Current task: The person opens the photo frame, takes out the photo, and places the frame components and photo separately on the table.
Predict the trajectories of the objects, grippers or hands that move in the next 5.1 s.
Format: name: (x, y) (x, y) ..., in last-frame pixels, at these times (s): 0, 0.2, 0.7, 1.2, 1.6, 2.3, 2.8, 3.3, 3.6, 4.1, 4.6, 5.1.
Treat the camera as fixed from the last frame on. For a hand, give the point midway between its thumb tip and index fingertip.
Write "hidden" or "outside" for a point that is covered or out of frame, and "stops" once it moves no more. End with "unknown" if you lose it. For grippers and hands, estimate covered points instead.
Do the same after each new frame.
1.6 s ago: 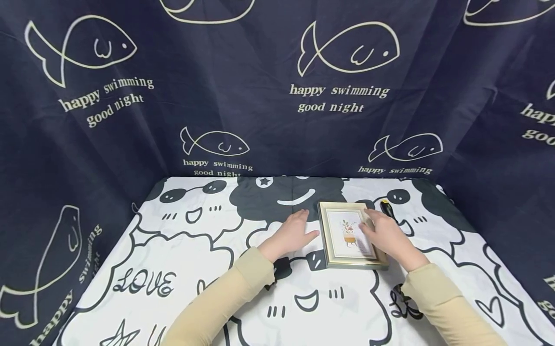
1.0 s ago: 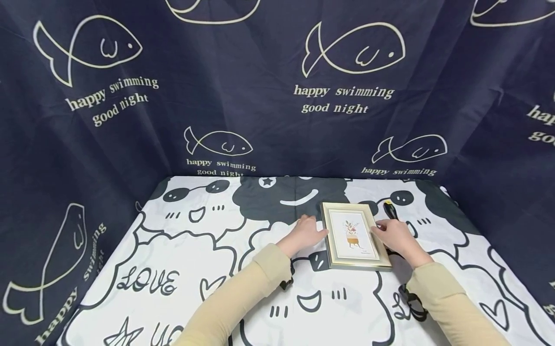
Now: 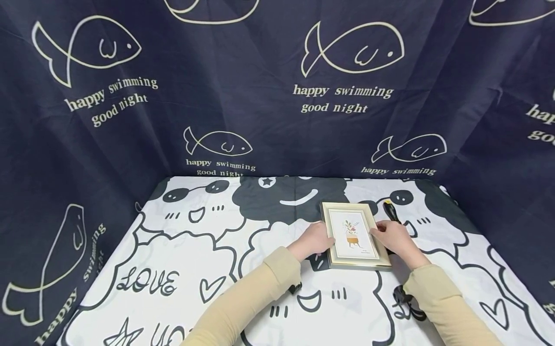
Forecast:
cream photo frame: (354, 235) (354, 235) (352, 234) (347, 234) (342, 232) (332, 228) (327, 227) (322, 226) (322, 226) (319, 226) (315, 225) (308, 225)
left hand: (339, 232) (338, 233) (334, 233) (328, 234) (322, 233) (312, 233) (309, 238) (308, 237) (308, 238) (307, 221) (327, 201) (325, 190)
right hand: (381, 228) (381, 227) (380, 227) (375, 225) (371, 223) (361, 219) (354, 214) (346, 213) (344, 216) (339, 214) (332, 211) (321, 215)

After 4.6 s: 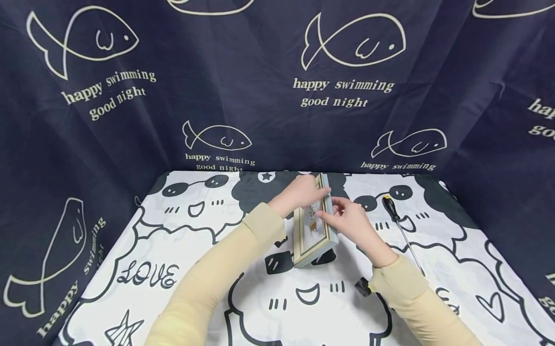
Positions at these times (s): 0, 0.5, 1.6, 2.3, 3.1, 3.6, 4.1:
left hand: (327, 196) (325, 185) (319, 190) (322, 187) (309, 187) (299, 187) (291, 194)
right hand: (331, 207) (320, 210) (322, 216) (315, 225) (320, 221) (326, 223) (327, 222)

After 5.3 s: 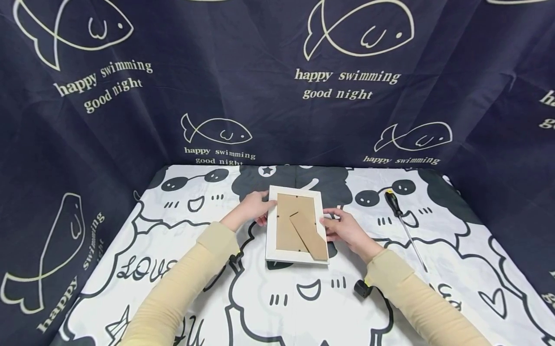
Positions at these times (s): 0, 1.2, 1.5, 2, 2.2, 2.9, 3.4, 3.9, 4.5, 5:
left hand: (278, 196) (280, 208) (280, 208) (279, 213) (279, 213) (278, 220) (274, 231) (281, 251) stops
right hand: (328, 216) (327, 220) (327, 220) (327, 221) (327, 221) (341, 214) (333, 205) (324, 199) stops

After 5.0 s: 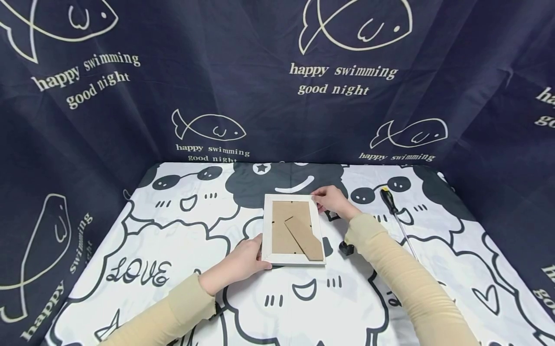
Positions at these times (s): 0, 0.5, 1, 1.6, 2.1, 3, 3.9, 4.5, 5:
left hand: (276, 250) (274, 249) (270, 245) (270, 242) (267, 239) (262, 241) (259, 234) stops
right hand: (317, 198) (318, 197) (321, 199) (325, 202) (329, 206) (336, 209) (340, 216) (341, 217) (351, 207)

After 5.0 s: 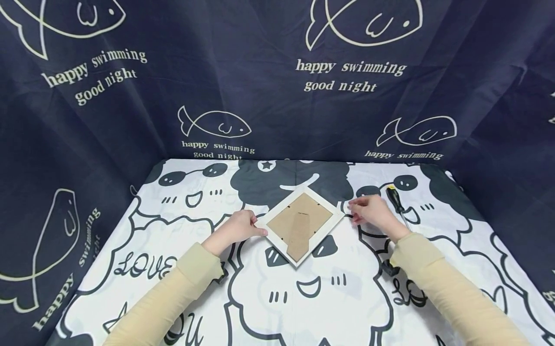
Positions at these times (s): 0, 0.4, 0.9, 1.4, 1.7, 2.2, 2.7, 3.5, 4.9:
black and yellow screwdriver: (401, 212) (401, 212) (401, 212) (387, 194) (388, 195) (397, 197) (393, 191) (393, 194) hidden
right hand: (356, 206) (386, 179) (399, 190) (397, 192) (398, 191) (395, 179) (391, 163) (397, 152) (413, 170)

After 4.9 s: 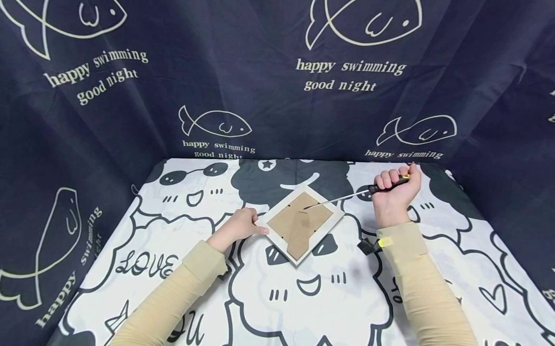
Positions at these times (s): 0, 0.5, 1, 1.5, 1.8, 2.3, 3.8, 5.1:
black and yellow screwdriver: (369, 190) (356, 196) (347, 198) (345, 199) (345, 201) (344, 205) (335, 189) (333, 192)
left hand: (266, 229) (266, 229) (266, 228) (266, 229) (267, 228) (275, 223) stops
right hand: (412, 169) (399, 182) (387, 186) (385, 189) (385, 193) (385, 197) (373, 172) (369, 177)

